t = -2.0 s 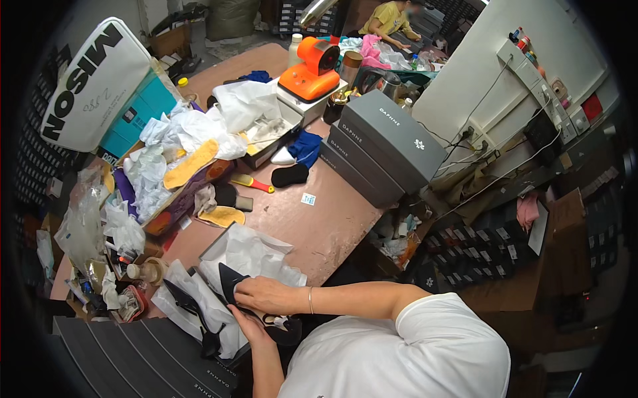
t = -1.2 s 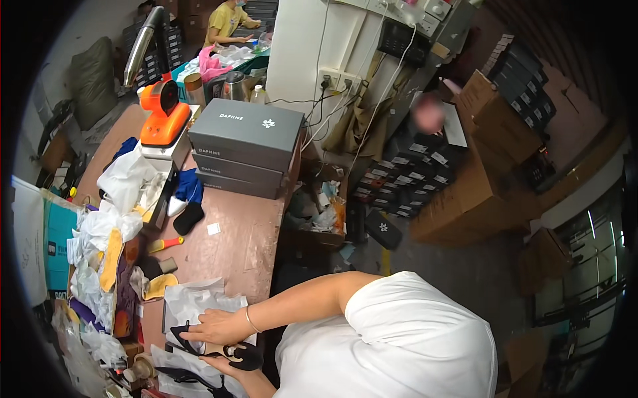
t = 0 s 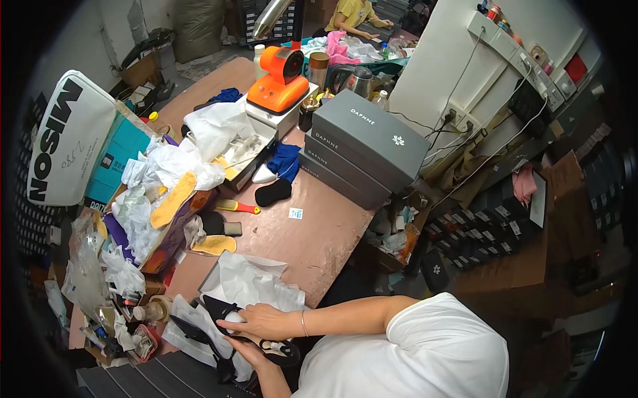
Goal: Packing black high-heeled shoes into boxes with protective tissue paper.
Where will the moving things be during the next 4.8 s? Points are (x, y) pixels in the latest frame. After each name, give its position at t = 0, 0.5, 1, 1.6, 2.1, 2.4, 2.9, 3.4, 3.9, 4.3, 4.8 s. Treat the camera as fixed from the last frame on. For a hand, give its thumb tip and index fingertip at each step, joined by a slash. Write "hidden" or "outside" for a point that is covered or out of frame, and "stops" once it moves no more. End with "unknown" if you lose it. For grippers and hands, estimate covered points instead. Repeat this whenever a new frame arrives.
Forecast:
black high-heeled shoe: (251, 336) (247, 328) (241, 350) (231, 339) (265, 359) (269, 362) (274, 357) (255, 338) (253, 353) (244, 349) (258, 348)
white toe insert: hidden hidden (225, 340) (219, 262) (219, 262) (219, 262) (219, 262) (219, 262) (195, 275) (192, 272) (247, 341)
crumpled tissue wad: hidden (241, 326) (239, 315) (238, 304) stops
left hand: (222, 336)/(236, 317) (222, 332)/(242, 311) (213, 354)/(240, 338) (213, 348)/(233, 333) (215, 346)/(225, 337) (220, 343)/(226, 336) (220, 348)/(228, 329) (238, 350)/(254, 327) (238, 366)/(251, 340) (232, 363)/(247, 336) (240, 353)/(260, 335)
right hand: (244, 332)/(219, 320) (247, 340)/(231, 316) (235, 310)/(227, 303) (241, 328)/(227, 311) (245, 381)/(251, 359) (271, 388)/(256, 371) (269, 334)/(274, 335) (234, 270)/(210, 253) (199, 274)/(191, 266) (192, 272)/(192, 273) (270, 342)/(249, 344)

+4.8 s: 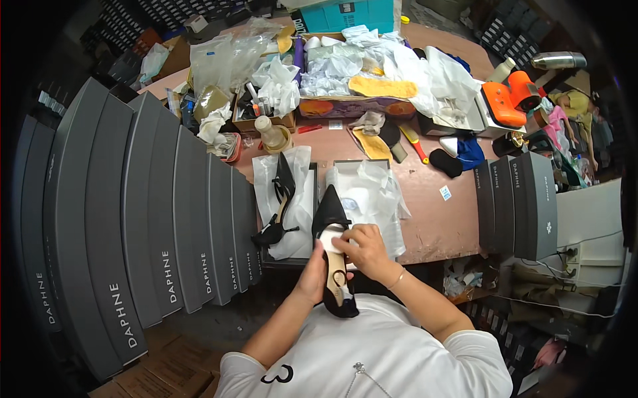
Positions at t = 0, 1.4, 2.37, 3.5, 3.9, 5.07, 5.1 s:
black high-heeled shoe: (334, 251) (317, 248) (360, 220) (360, 242) (368, 215) stops
black high-heeled shoe: (280, 204) (280, 204) (299, 204) (321, 248) (319, 220) (322, 250) (321, 250)
white toe insert: (332, 237) (313, 234) hidden hidden hidden hidden hidden
black oval sponge: (446, 162) (446, 162) (446, 162) (446, 162) (446, 162) (369, 200) (351, 221)
left hand: (316, 239)/(344, 243) (297, 242)/(328, 240) (287, 231)/(294, 212) (323, 241)/(331, 239) (321, 211)/(325, 213) (338, 254)/(340, 246) (336, 254)/(337, 246)
right hand: (347, 255)/(334, 241) (346, 232)/(342, 207) (368, 234)/(358, 224) (370, 239)/(355, 245) (431, 175)/(437, 159) (371, 231)/(355, 218) (368, 238)/(354, 224)

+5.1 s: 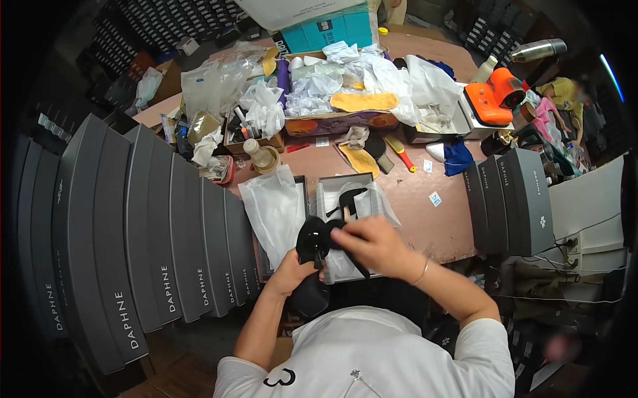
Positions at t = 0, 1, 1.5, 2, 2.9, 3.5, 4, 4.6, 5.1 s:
black high-heeled shoe: (349, 217) (353, 239) (343, 252) (341, 266) (442, 258) (381, 276) (407, 242) (437, 212) (437, 212)
black high-heeled shoe: (311, 264) (282, 238) (282, 238) (282, 238) (282, 238) (282, 238) (282, 238) (284, 233) (335, 266)
black oval sponge: (334, 234) (386, 240) (382, 215) (396, 180) stops
white translucent shoe bag: (367, 204) (367, 204) (367, 204) (367, 204) (374, 143) (366, 233) (416, 235) (440, 210) (440, 210)
left hand: (324, 266)/(326, 259) (339, 217)/(350, 221) (350, 266)/(336, 253) (343, 285)/(345, 273) (357, 191)/(346, 194) (335, 290)/(351, 279) (393, 318)/(420, 307) (281, 235)/(277, 229) (294, 217)/(286, 202)
right hand: (353, 249)/(337, 237) (391, 239)/(388, 228) (394, 232)/(384, 215) (370, 272)/(359, 254) (463, 286)/(429, 257) (379, 280)/(369, 266) (392, 263)/(405, 237) (347, 265)/(332, 235) (376, 285)/(351, 255)

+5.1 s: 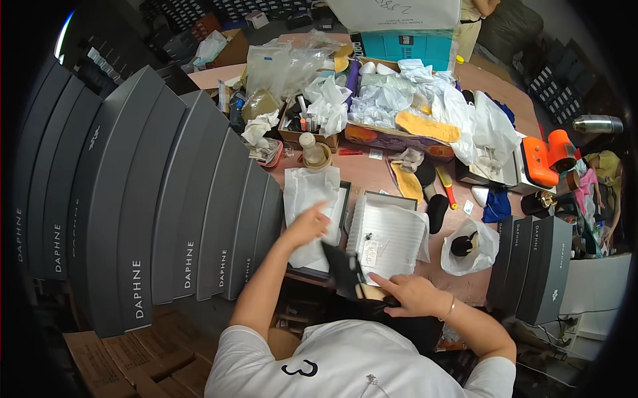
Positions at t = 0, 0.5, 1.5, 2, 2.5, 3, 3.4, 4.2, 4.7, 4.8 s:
black high-heeled shoe: (356, 281) (404, 279) (373, 325) (395, 263) (332, 223) (464, 268) (363, 253) hidden hidden hidden
white translucent shoe bag: (311, 204) (345, 204) (328, 334) (383, 310) (335, 216) (476, 268) (371, 251) hidden hidden hidden
white ribbed foam sheet: (387, 239) (387, 239) (387, 239) (387, 239) (387, 239) (387, 239) (387, 239) (383, 259) (383, 256) (391, 259)
left hand: (329, 221)/(325, 204) (328, 209)/(324, 206) (342, 329)/(363, 326) (364, 363)/(385, 359) (314, 250)/(318, 233) (369, 236)/(377, 228) (331, 285)/(319, 291) (361, 277)/(361, 268) (389, 264)/(386, 254) (410, 248)/(408, 240)
right hand: (389, 310)/(375, 275) (413, 334)/(396, 293) (389, 309)/(364, 294) (357, 279)/(378, 257) (406, 283)/(374, 270) (442, 294)/(440, 282) (357, 276)/(363, 261) (377, 225)/(377, 213) (480, 268)/(491, 256) (502, 252)/(503, 241)

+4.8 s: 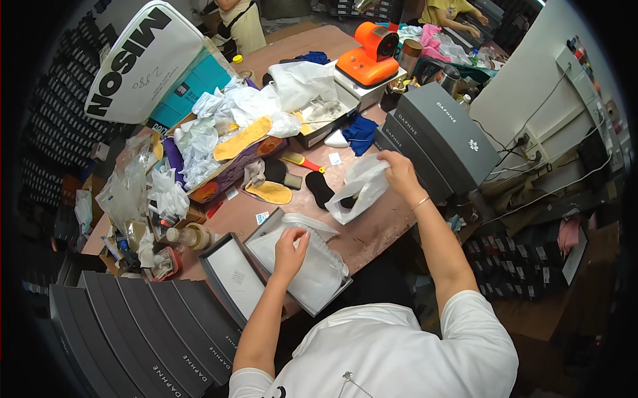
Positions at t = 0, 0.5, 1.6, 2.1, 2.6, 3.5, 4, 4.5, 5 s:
black high-heeled shoe: (354, 196) (339, 261) (297, 246) (295, 249) hidden hidden hidden hidden hidden
white translucent shoe bag: (360, 188) (345, 259) (299, 246) (294, 247) hidden hidden hidden hidden hidden
gray shoebox base: (299, 263) (299, 263) (299, 263) (299, 263) (299, 263) (291, 267) (459, 139) (435, 117) (455, 127)
gray DAPHNE shoebox lid: (236, 280) (236, 280) (236, 280) (236, 280) (245, 280) (289, 263) (471, 130) (451, 107) (473, 112)
white ribbed foam sheet: (302, 259) (275, 251) (309, 239) (332, 241) (291, 271) hidden hidden hidden hidden
white MISON bag: (145, 64) (145, 64) (145, 64) (145, 64) (145, 64) (145, 64) (145, 64) (209, 159) (214, 151)
left hand: (310, 236)/(305, 232) (319, 283)/(307, 249) (309, 241)/(297, 238) (323, 262)/(293, 250) (285, 297)/(274, 289) (274, 281)/(276, 277) (399, 262)/(391, 215) (177, 217)/(198, 197) (228, 271)/(227, 245)
right hand: (389, 166)/(380, 158) (373, 284)/(360, 261) (321, 231)/(326, 235) (324, 186)/(319, 190) (287, 295)/(273, 261) (292, 251)/(300, 233) (489, 108)/(481, 107) (469, 90)/(474, 85) (354, 121)/(340, 85)

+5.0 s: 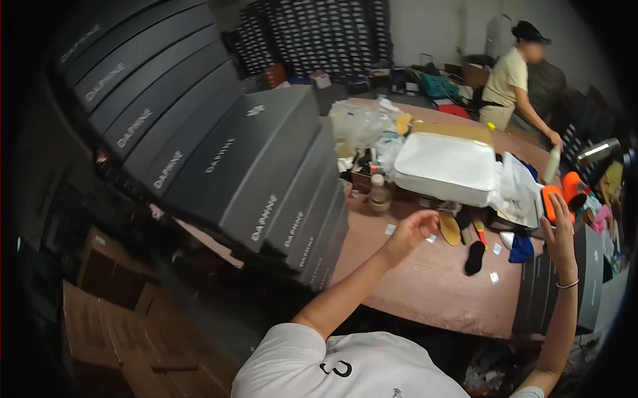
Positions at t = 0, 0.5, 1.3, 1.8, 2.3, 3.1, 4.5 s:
gray DAPHNE shoebox lid: (234, 149) (234, 149) (408, 272) (422, 268) (359, 281) (366, 261) (366, 261)
gray shoebox base: (269, 179) (269, 179) (409, 276) (424, 275) (424, 285) (432, 276) (432, 276)
white ribbed foam sheet: hidden hidden hidden hidden (423, 286) (390, 270) (387, 249)
white translucent shoe bag: hidden hidden hidden hidden hidden (428, 290) (379, 299)
left hand: (428, 227)/(433, 217) (173, 221)/(168, 211) (382, 283)/(384, 276) (386, 262)/(383, 257) (347, 266)/(343, 251) (400, 267)/(400, 262) (364, 262)/(385, 274)
right hand: (546, 219)/(554, 195) (294, 188)/(302, 143) (428, 293)/(429, 280) (438, 280)/(433, 284) (437, 314)/(442, 311) (413, 308)/(419, 301) (416, 304)/(420, 281)

